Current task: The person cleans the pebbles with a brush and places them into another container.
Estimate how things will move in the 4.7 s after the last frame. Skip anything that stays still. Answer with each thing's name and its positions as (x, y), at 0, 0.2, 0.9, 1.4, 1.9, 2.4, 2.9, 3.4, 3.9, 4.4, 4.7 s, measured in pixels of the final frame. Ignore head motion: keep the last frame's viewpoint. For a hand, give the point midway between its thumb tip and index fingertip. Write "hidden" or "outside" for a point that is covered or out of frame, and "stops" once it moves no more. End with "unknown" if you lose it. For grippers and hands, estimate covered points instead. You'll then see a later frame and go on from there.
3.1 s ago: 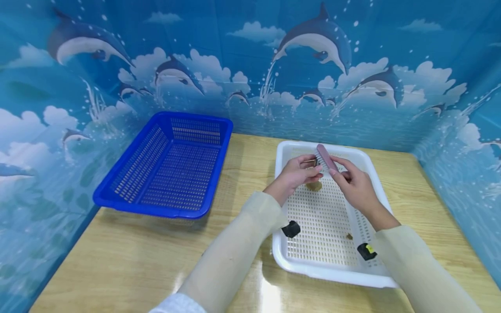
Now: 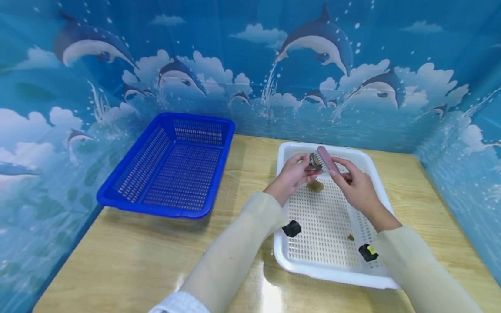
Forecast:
left hand: (311, 155) (311, 154) (314, 156) (318, 155) (316, 156) (316, 155) (313, 154) (317, 158) (320, 160) (317, 157) (315, 153)

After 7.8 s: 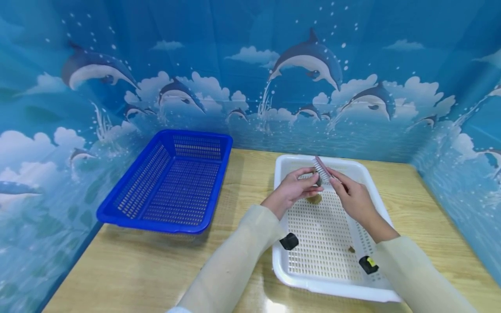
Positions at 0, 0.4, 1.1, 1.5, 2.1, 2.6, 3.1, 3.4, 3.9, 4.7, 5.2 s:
dark gray round pebble: (316, 179) (314, 174) (309, 172) (310, 174) (312, 175) (315, 174) (311, 170) stops
left hand: (318, 172) (314, 167) (308, 162) (309, 163) (312, 165) (314, 166) (308, 161) (306, 161) (309, 162) (313, 167) (312, 168)

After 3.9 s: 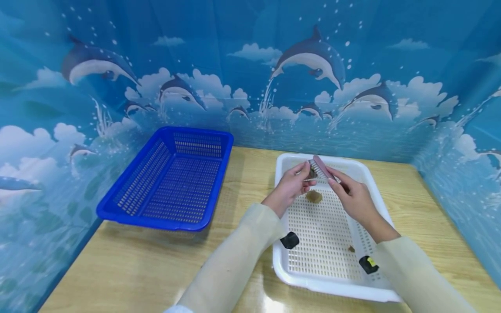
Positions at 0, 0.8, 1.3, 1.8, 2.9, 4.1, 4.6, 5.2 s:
left hand: (310, 162) (315, 166) (313, 168) (311, 167) (313, 167) (315, 172) stops

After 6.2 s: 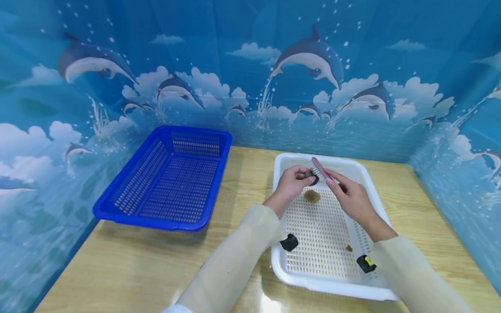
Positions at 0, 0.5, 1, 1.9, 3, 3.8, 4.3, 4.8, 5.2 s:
left hand: (314, 175) (312, 172) (310, 170) (312, 175) (309, 174) (305, 165) stops

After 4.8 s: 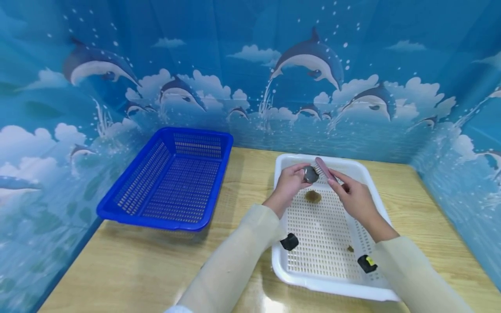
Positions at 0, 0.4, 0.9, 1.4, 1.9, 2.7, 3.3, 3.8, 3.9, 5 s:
pink scrub brush: (326, 171) (327, 176) (325, 178) (324, 178) (322, 179) (319, 180) (318, 181) (319, 181) (319, 181) (339, 171)
dark gray round pebble: (310, 174) (309, 172) (310, 175) (293, 168) (222, 131) (178, 155) (181, 164) hidden hidden (179, 164)
left hand: (307, 167) (305, 165) (309, 169) (293, 162) (224, 127) (177, 154) (178, 164) (184, 140) (187, 135) (297, 144)
right hand: (329, 174) (329, 178) (327, 181) (326, 180) (324, 182) (324, 184) (321, 185) (321, 184) (322, 183) (344, 171)

